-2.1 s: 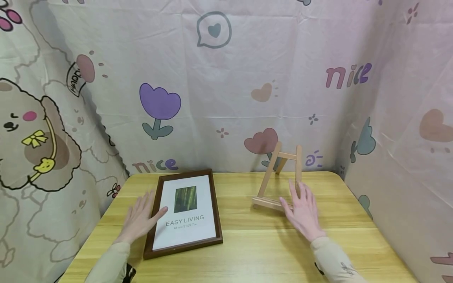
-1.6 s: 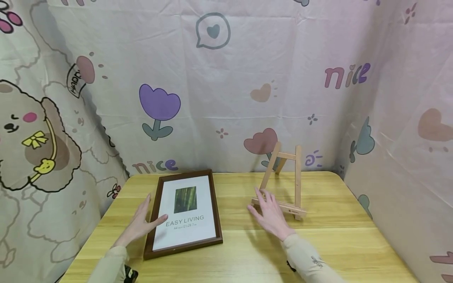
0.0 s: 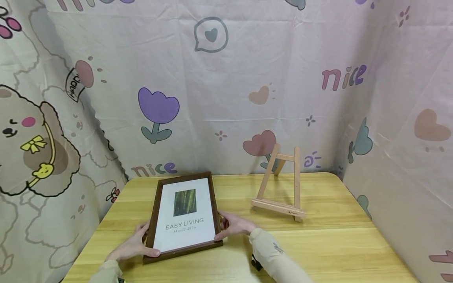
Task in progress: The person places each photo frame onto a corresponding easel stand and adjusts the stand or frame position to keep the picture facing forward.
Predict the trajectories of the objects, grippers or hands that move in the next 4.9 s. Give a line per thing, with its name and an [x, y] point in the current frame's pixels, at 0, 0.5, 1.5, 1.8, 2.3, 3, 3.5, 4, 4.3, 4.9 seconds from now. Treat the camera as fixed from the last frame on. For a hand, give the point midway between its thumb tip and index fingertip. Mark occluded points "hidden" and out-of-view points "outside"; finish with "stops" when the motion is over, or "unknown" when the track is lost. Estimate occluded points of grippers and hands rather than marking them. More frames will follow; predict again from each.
brown wooden photo frame: [184, 215] [184, 215] [186, 211] [186, 209] [184, 206] [184, 204] [184, 202] [185, 199] [187, 197] [189, 189]
left hand: [148, 238] [148, 240] [147, 238] [147, 237] [147, 235] [147, 233] [147, 233] [150, 229] [151, 226] [154, 222]
right hand: [211, 227] [211, 228] [212, 227] [212, 226] [212, 224] [212, 223] [212, 222] [214, 220] [216, 218] [219, 213]

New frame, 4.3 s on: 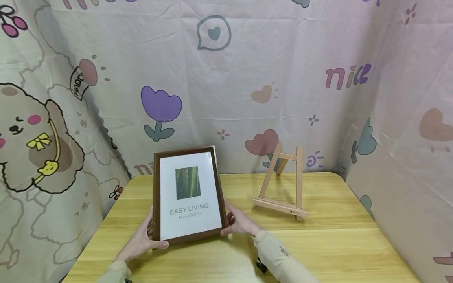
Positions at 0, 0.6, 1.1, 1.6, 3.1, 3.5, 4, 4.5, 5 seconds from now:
brown wooden photo frame: [189, 195] [191, 188] [195, 183] [201, 179] [233, 166] [243, 165] [255, 163] [268, 162] [277, 162]
left hand: [153, 224] [156, 220] [160, 216] [168, 211] [199, 195] [209, 193] [221, 190] [233, 187] [242, 185]
right hand: [217, 217] [221, 212] [225, 209] [232, 206] [262, 201] [272, 200] [284, 199] [296, 199] [306, 200]

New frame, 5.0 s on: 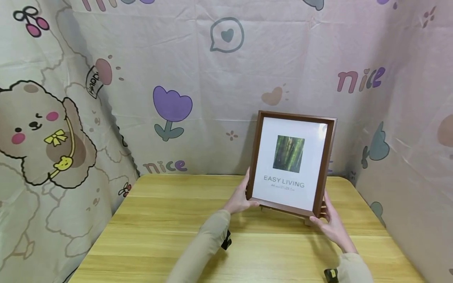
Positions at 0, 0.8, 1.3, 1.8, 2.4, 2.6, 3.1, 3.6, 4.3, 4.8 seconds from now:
right hand: [315, 204] [321, 205] [320, 205] [314, 206] [314, 204] [314, 204] [315, 205] [313, 205] [309, 204] [306, 203]

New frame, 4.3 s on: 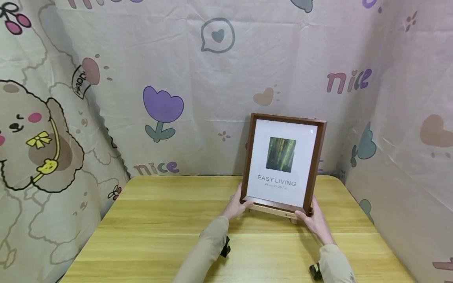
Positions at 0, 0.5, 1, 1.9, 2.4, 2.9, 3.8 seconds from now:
brown wooden photo frame: [280, 165] [276, 165] [271, 164] [263, 164] [258, 164] [255, 164] [247, 163]
light wooden easel stand: [273, 211] [270, 211] [266, 211] [260, 211] [256, 211] [253, 211] [246, 212]
left hand: [243, 192] [241, 192] [236, 192] [229, 193] [225, 194] [221, 195] [213, 197]
right hand: [301, 203] [298, 202] [294, 202] [286, 199] [282, 199] [279, 198] [271, 197]

